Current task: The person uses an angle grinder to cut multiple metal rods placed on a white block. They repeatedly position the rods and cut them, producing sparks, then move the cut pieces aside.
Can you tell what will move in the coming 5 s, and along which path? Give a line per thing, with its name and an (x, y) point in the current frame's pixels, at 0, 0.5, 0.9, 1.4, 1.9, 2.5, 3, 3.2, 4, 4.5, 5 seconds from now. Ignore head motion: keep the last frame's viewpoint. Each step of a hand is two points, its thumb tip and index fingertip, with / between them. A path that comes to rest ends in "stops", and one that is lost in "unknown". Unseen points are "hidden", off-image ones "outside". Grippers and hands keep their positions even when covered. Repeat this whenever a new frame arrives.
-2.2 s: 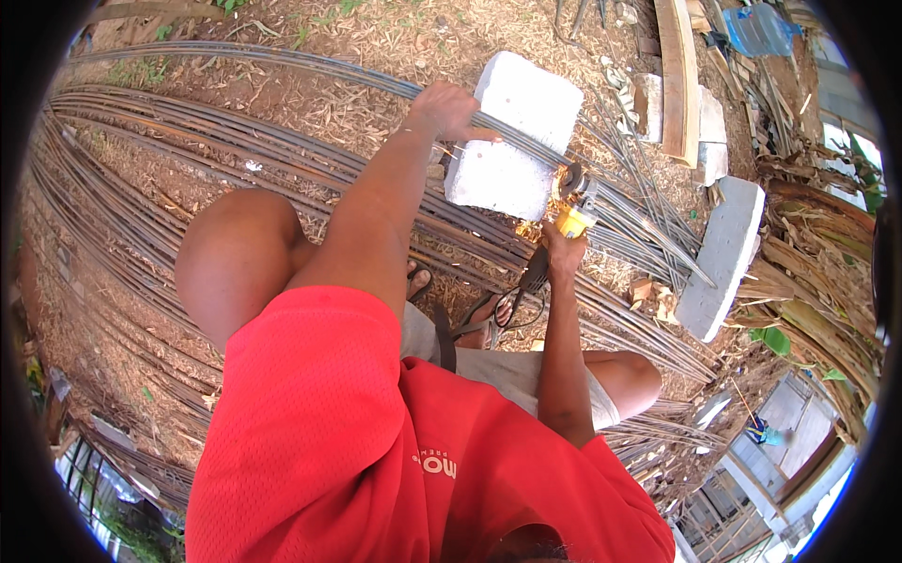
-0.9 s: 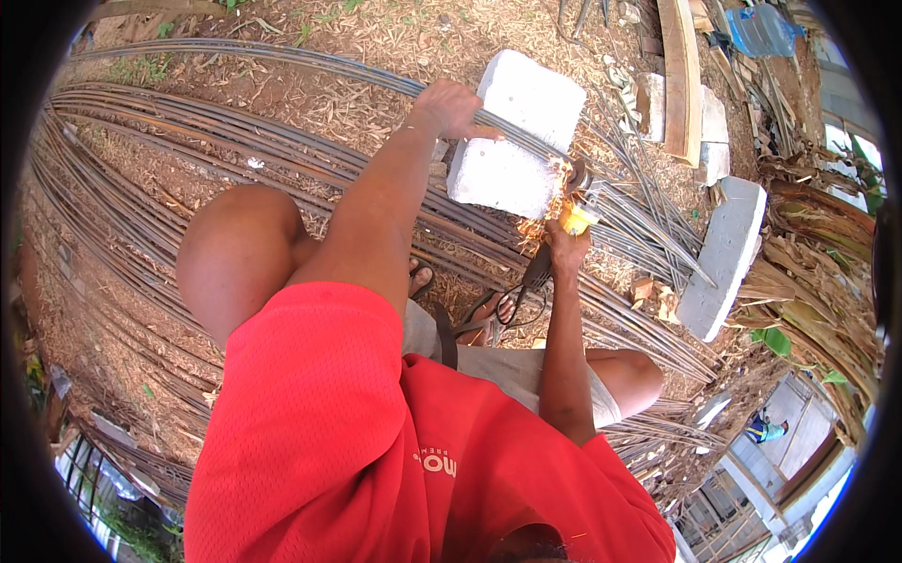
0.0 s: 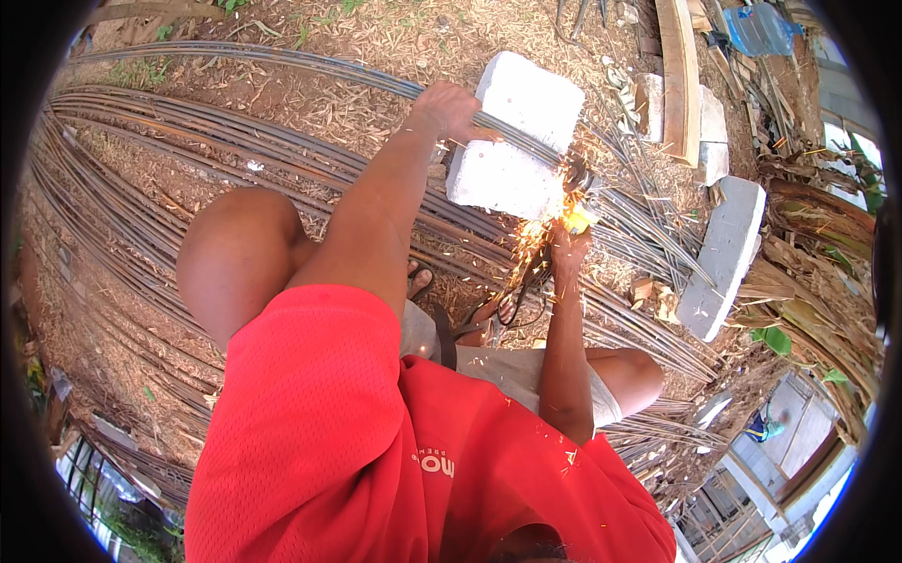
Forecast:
right hand: (551, 220)/(568, 213) (548, 219)/(564, 214) (551, 215)/(568, 209) (550, 220)/(566, 214) (544, 236)/(560, 229) (550, 232)/(564, 225) (549, 227)/(563, 221) stops

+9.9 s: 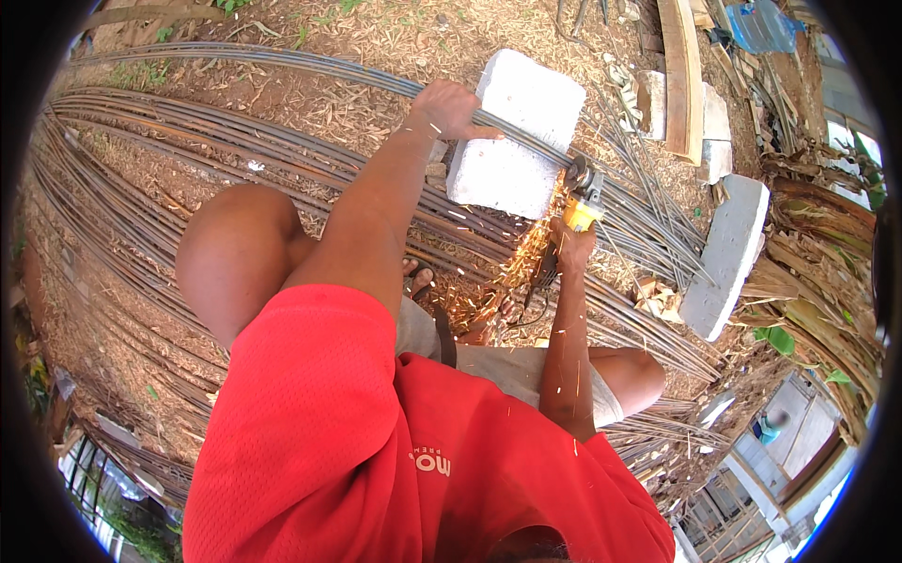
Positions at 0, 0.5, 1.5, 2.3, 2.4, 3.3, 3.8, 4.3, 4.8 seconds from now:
yellow and grey angle grinder: (579, 215) (579, 217) (611, 223) (699, 368) (697, 375) (691, 407) (696, 402) (690, 403) (691, 413)
bundle of long metal rods: (407, 89) (409, 89) (409, 90) (376, 80) (420, 91) (533, 139) (559, 154) (521, 135) (563, 156)
left hand: (502, 141)/(456, 119) (502, 142)/(454, 121) (501, 141)/(451, 122) (456, 119)/(423, 92) (435, 109)/(395, 90) (612, 194)/(569, 166) (661, 236)/(641, 201) (602, 189)/(570, 164) (644, 214)/(619, 182)
right hand: (554, 217)/(569, 210) (554, 220)/(570, 214) (589, 215)/(596, 215) (716, 356)/(714, 348) (716, 368)/(712, 359) (705, 402)/(702, 395) (709, 397)/(706, 385) (705, 397)/(701, 387) (704, 406)/(700, 400)

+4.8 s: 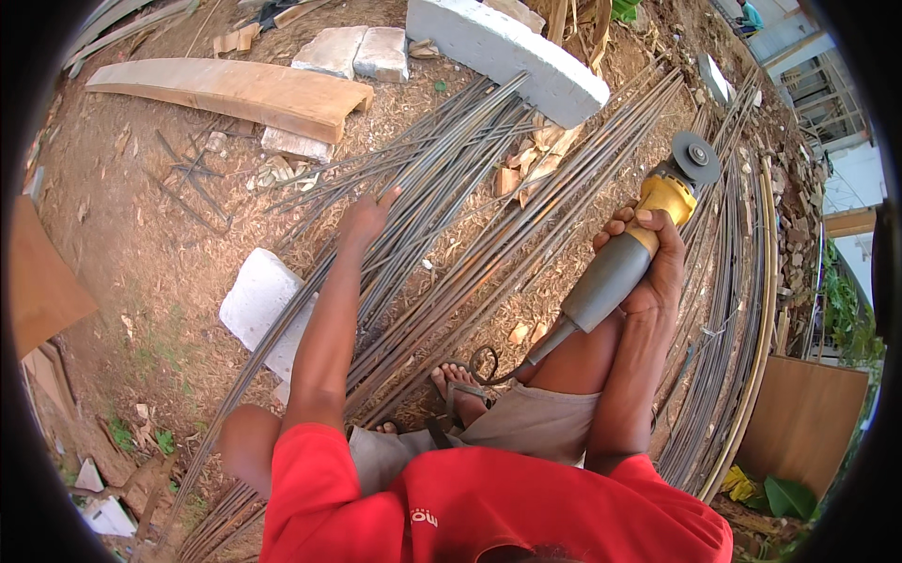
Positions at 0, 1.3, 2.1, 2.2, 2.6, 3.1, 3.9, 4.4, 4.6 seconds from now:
yellow and grey angle grinder: (643, 236) (501, 195) (378, 272) (372, 282) (371, 293) (376, 290) (376, 287) (379, 278) (381, 273)
bundle of long metal rods: (318, 276) (236, 393) (239, 390) stops
left hand: (398, 190)/(369, 201) (281, 346)/(254, 349) (281, 345)/(268, 354) stops
right hand: (641, 212)/(634, 209) (483, 182)/(479, 187) (372, 298)/(374, 277) (369, 309)/(370, 286) (366, 318)/(368, 299) (370, 315)/(374, 294) (373, 314)/(375, 292) (379, 304)/(376, 282) (380, 300)/(378, 278)

